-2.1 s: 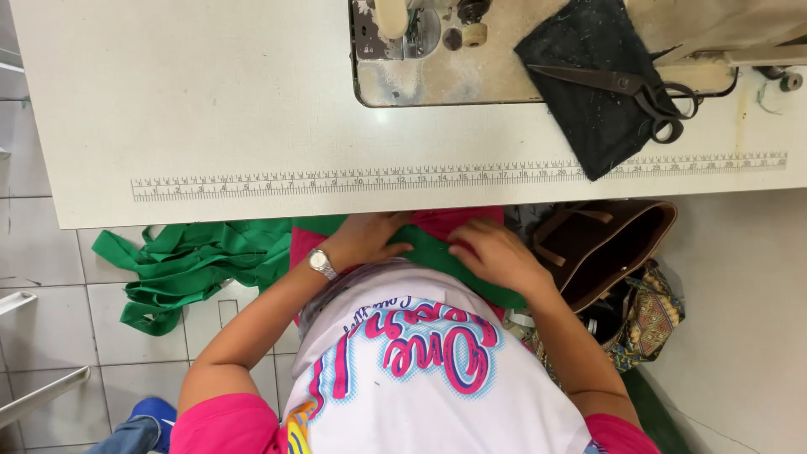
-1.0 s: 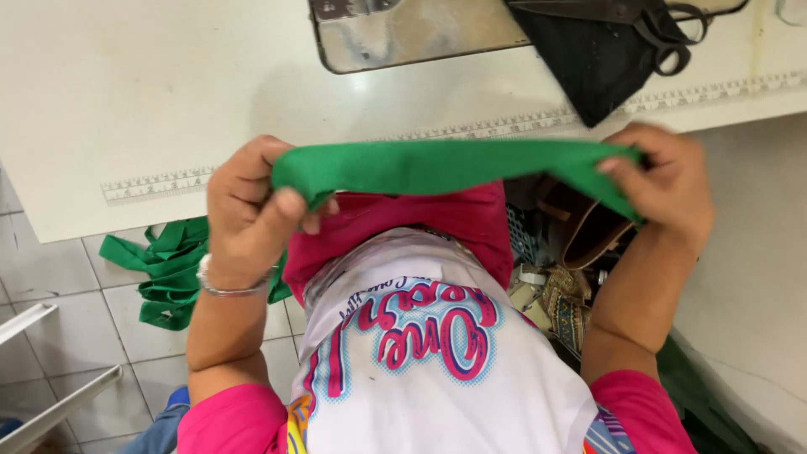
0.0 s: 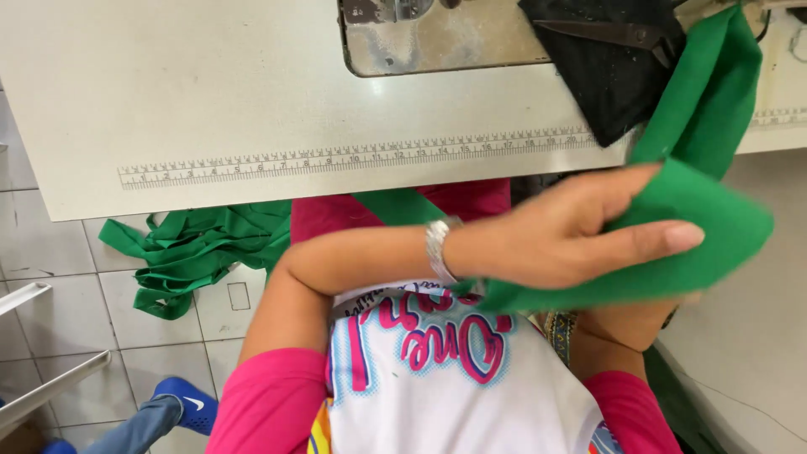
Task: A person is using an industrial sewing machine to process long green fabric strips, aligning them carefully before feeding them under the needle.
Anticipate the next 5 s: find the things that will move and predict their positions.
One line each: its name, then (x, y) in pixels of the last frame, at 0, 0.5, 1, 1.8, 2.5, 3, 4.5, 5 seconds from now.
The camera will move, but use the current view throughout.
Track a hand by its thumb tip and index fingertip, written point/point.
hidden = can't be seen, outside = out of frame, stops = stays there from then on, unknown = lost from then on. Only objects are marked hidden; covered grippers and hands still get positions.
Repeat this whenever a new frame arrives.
long green fabric strip: (700, 214) (507, 97) (516, 108) (538, 103) (528, 190) (485, 213) (354, 211) (381, 190)
black tailor's scissors: (637, 35) (637, 35) (610, 82) (564, 163) (674, 35) (553, 44) (583, 52) (557, 61)
black cloth square: (605, 66) (605, 66) (605, 66) (605, 66) (605, 66) (605, 66) (605, 66) (583, 22)
left hand: (665, 253)/(653, 219) (447, 133)/(488, 138) (489, 124)/(557, 134) (513, 99)/(563, 92) (495, 200)/(502, 207) (441, 203)/(428, 198) (296, 181)/(324, 127) (384, 191)/(369, 125)
right hand: (624, 241)/(616, 200) (635, 105)/(655, 40) unknown

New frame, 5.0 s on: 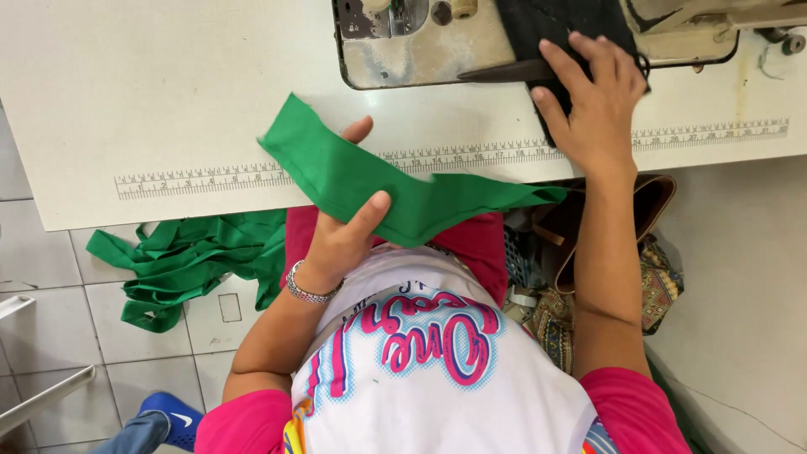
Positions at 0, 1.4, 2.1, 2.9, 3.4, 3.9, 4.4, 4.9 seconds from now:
long green fabric strip: (378, 192) (401, 144) (400, 155) (396, 149) (398, 137) (397, 135) (390, 145) (385, 158)
black tailor's scissors: (545, 69) (614, 76) stops
black cloth square: (567, 32) (611, 60) stops
left hand: (381, 193)/(366, 129) (364, 96)/(379, 90) (363, 106)/(357, 118) (366, 129)/(374, 109) (373, 130)/(364, 117) (374, 108)/(368, 109) (375, 109)/(371, 110) (362, 106)/(356, 112)
right hand: (537, 90)/(546, 47) (436, 140)/(432, 118) (437, 146)/(426, 142) (401, 195)/(422, 151) (424, 169)/(425, 164) (425, 142)/(426, 144) (414, 161)/(408, 152) (397, 176)/(396, 170)

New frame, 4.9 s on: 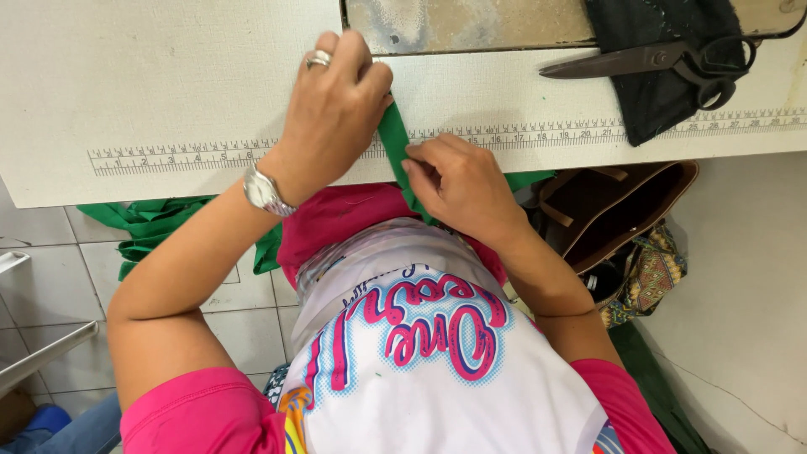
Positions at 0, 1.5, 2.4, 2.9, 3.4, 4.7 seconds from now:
long green fabric strip: (397, 145) (409, 161) (412, 157) (417, 128) (426, 108) (432, 112)
left hand: (372, 82)/(366, 92) (421, 112)/(402, 67) (427, 110)/(392, 52) (435, 67)/(398, 5) (427, 19)/outside (436, 17)/outside
right hand: (409, 166)/(408, 158) (431, 83)/(416, 71) (425, 89)/(414, 79) (452, 44)/(428, 38) (449, 13)/outside (451, 22)/outside

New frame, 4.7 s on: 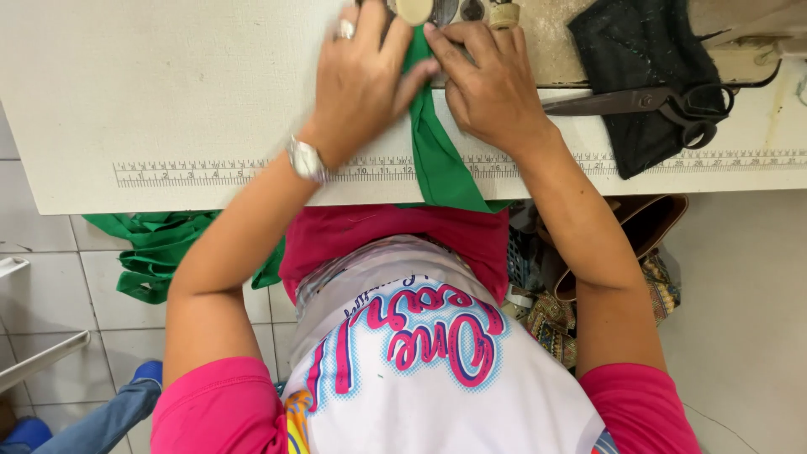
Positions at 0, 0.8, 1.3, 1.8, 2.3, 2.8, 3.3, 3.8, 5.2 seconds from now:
long green fabric strip: (434, 145) (393, 153) (402, 152) (408, 120) (410, 114) (409, 138) (407, 162) (424, 143) (401, 170)
left hand: (439, 64)/(407, 33) (395, 188)/(385, 174) (396, 197)/(382, 187) (411, 200)/(412, 183) (407, 202)/(409, 183) (400, 100)/(425, 78) (420, 88)/(442, 65) (402, 53)/(421, 50) (403, 221)/(392, 202)
right hand: (453, 67)/(427, 25) (410, 163)/(405, 154) (405, 179)/(406, 176) (409, 186)/(411, 183) (409, 182)/(412, 181) (417, 177)/(417, 184) (420, 135)/(415, 142) (423, 84)/(422, 90) (421, 192)/(406, 186)

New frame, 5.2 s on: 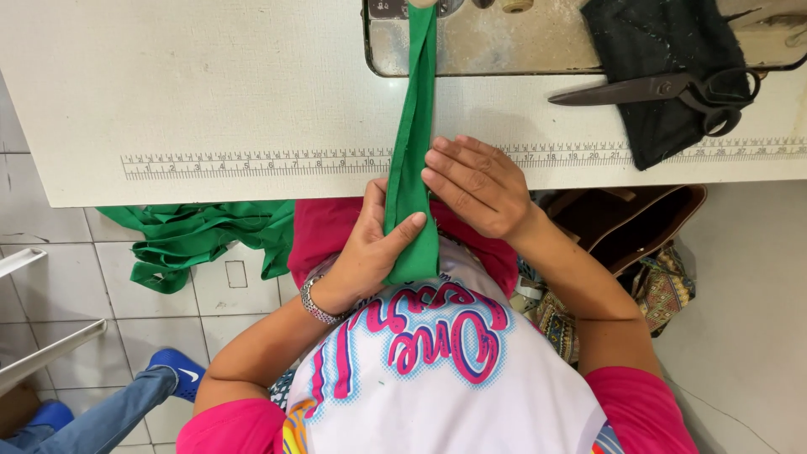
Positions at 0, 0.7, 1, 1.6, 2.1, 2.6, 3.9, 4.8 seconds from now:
long green fabric strip: (411, 158) (424, 120) (424, 118) (423, 125) (422, 113) (425, 134) (414, 122) (420, 150)
left hand: (413, 211)/(402, 191) (422, 212)/(423, 195) (423, 214)/(423, 193) (415, 60)/(428, 58) (407, 66)/(426, 59) (423, 61)/(435, 47) (417, 161)/(415, 122) (420, 213)/(405, 189)
right hand: (432, 181)/(417, 175) (425, 189)/(424, 185) (428, 181)/(431, 185) (429, 183)/(431, 190) (428, 165)/(426, 168) (435, 112)/(433, 120) (448, 47)/(448, 5) (427, 186)/(428, 184)

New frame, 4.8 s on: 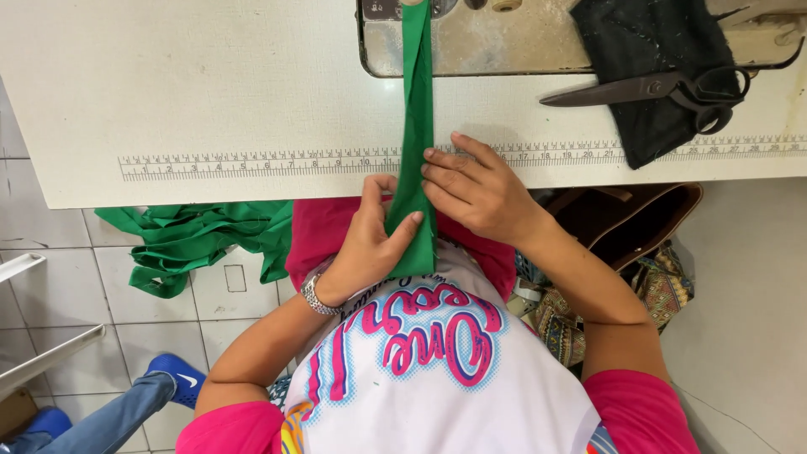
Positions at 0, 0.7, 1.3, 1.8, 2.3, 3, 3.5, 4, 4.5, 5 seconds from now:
long green fabric strip: (415, 151) (421, 116) (420, 126) (419, 117) (419, 137) (424, 114) (407, 131) (405, 150) (421, 114) (418, 112)
left hand: (416, 214)/(401, 190) (428, 209)/(429, 185) (397, 101)/(423, 86) (410, 76)/(426, 65) (420, 41)/(424, 34) (397, 18)/(408, 9) (420, 184)/(416, 146) (421, 212)/(404, 180) (426, 201)/(423, 189) (418, 197)/(417, 183)
right hand: (422, 186)/(423, 184) (427, 192)/(430, 190) (428, 184)/(433, 193) (432, 143)/(432, 153) (427, 94)/(426, 97) (429, 33)/(424, 34) (443, 72)/(448, 39) (425, 179)/(410, 170) (420, 186)/(419, 181) (422, 180)/(424, 182)

